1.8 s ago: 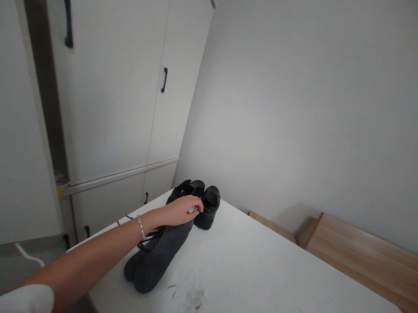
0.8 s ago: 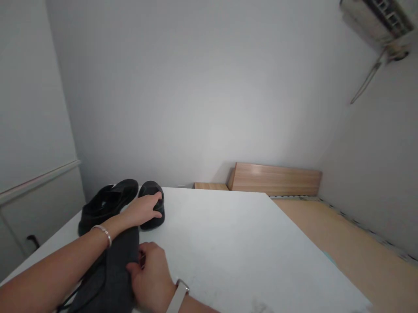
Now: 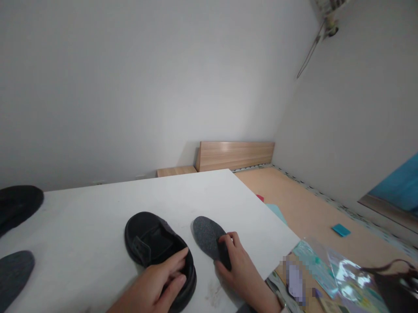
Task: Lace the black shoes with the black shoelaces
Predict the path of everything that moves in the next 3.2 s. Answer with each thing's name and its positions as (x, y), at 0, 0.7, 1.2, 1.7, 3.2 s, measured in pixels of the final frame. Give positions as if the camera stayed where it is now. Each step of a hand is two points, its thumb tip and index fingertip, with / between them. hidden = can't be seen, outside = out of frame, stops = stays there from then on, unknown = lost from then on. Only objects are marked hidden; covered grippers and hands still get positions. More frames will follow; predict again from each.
black shoe: (159, 254) (168, 261) (164, 265) (154, 256) (153, 242)
gray insole: (216, 243) (222, 225) (214, 246) (160, 256) hidden
left hand: (181, 278)/(190, 257) (167, 245)/(172, 238) (152, 223)/(161, 217) (138, 253)/(162, 222) (137, 251)/(162, 220)
right hand: (223, 263)/(218, 246) (222, 234)/(220, 233) (225, 260)/(218, 271) (176, 259)/(172, 265) (158, 269)/(148, 257)

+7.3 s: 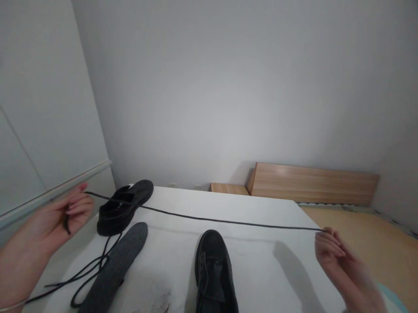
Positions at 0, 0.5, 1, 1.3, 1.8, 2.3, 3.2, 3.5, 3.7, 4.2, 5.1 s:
black shoe: (215, 276) (215, 276) (215, 276) (215, 276) (215, 276) (215, 276) (214, 283) (214, 286) (216, 287) (224, 292) (224, 292)
black shoelace: (206, 219) (209, 232) (210, 230) (209, 230) (205, 230) (207, 230) (220, 236) (221, 235) (220, 235) (225, 239) (229, 219)
left hand: (89, 198)/(86, 187) (121, 205)/(124, 207) (180, 238)/(184, 246) (187, 249)/(190, 259) (186, 241)/(188, 253) (192, 256)/(195, 266) (209, 257)/(213, 254) (204, 256)/(208, 264) (207, 251)/(209, 263) (227, 238)/(227, 236) (216, 211)/(216, 212)
right hand: (328, 238)/(336, 233) (295, 232)/(289, 230) (239, 259)/(239, 269) (233, 260)/(231, 268) (232, 260)/(231, 269) (233, 259)/(230, 268) (232, 269)/(218, 264) (230, 263)/(218, 262) (230, 261)/(217, 260) (226, 238)/(226, 239) (246, 239)/(244, 245)

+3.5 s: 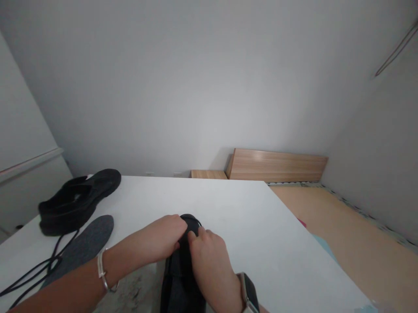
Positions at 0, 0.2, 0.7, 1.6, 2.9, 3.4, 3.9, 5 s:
black shoe: (182, 266) (183, 267) (178, 277) (178, 277) (183, 269) (184, 260) stops
black shoelace: (194, 218) (193, 219) (193, 222) (196, 203) (206, 185) (210, 168) (181, 238) (186, 234)
left hand: (176, 240)/(179, 247) (178, 235)/(180, 246) (194, 221)/(195, 219) (187, 196)/(187, 197) (203, 249)/(196, 221) (223, 178)/(221, 197) (66, 173)/(80, 182) (170, 241)/(171, 246)
right hand: (201, 243)/(190, 243) (201, 241)/(189, 242) (193, 221)/(194, 222) (208, 221)/(204, 227) unknown

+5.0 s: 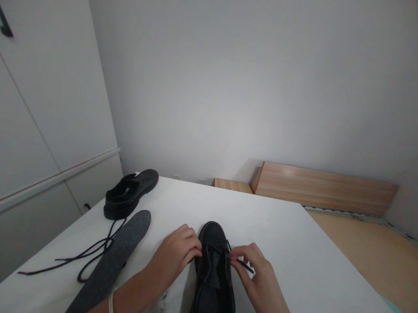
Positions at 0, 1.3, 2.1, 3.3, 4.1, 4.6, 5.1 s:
black shoelace: (216, 246) (225, 239) (251, 263) (216, 257) (215, 250) stops
left hand: (199, 249)/(200, 255) (205, 255)/(212, 257) (231, 213)/(238, 228) (173, 214)/(174, 217) (188, 252)/(194, 260) (196, 257)/(202, 266) (204, 270)/(212, 259)
right hand: (235, 258)/(231, 259) (230, 264)/(216, 254) (270, 239)/(274, 256) (292, 240)/(286, 238) (244, 267)/(238, 273) (239, 268)/(229, 273) (231, 277)/(219, 261)

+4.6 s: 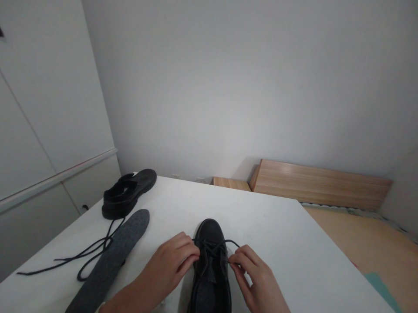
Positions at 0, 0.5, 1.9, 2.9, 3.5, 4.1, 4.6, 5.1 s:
black shoelace: (212, 246) (214, 248) (229, 247) (213, 251) (212, 249) (213, 250) (212, 247) (218, 250)
left hand: (194, 254)/(199, 262) (201, 266)/(210, 255) (230, 241)/(241, 243) (186, 228)/(186, 228) (193, 255)/(199, 264) (198, 259)/(202, 268) (197, 269)/(206, 272) (211, 239)/(217, 243)
right hand: (236, 263)/(226, 268) (227, 272)/(216, 257) (238, 247)/(233, 252) (264, 242)/(257, 247) (233, 266)/(228, 276) (237, 268)/(224, 275) (228, 276)/(211, 271) (235, 244)/(227, 248)

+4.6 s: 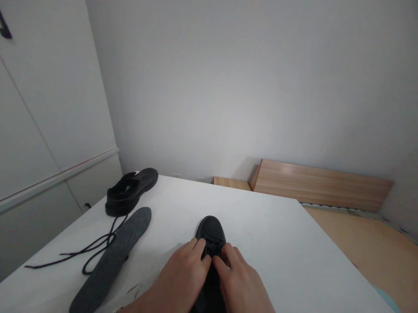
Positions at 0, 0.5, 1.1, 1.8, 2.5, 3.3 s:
black shoelace: (213, 243) (219, 244) (218, 245) (221, 247) (225, 251) (223, 251)
left hand: (198, 264)/(207, 267) (211, 234)/(218, 238) (224, 257)/(225, 258) (216, 253)/(223, 258) (226, 254)/(221, 247) (221, 248)/(216, 252)
right hand: (228, 271)/(212, 266) (235, 239)/(227, 243) (221, 239)/(213, 245) (220, 244)/(217, 247) (237, 254)/(233, 259) (249, 257)/(246, 262)

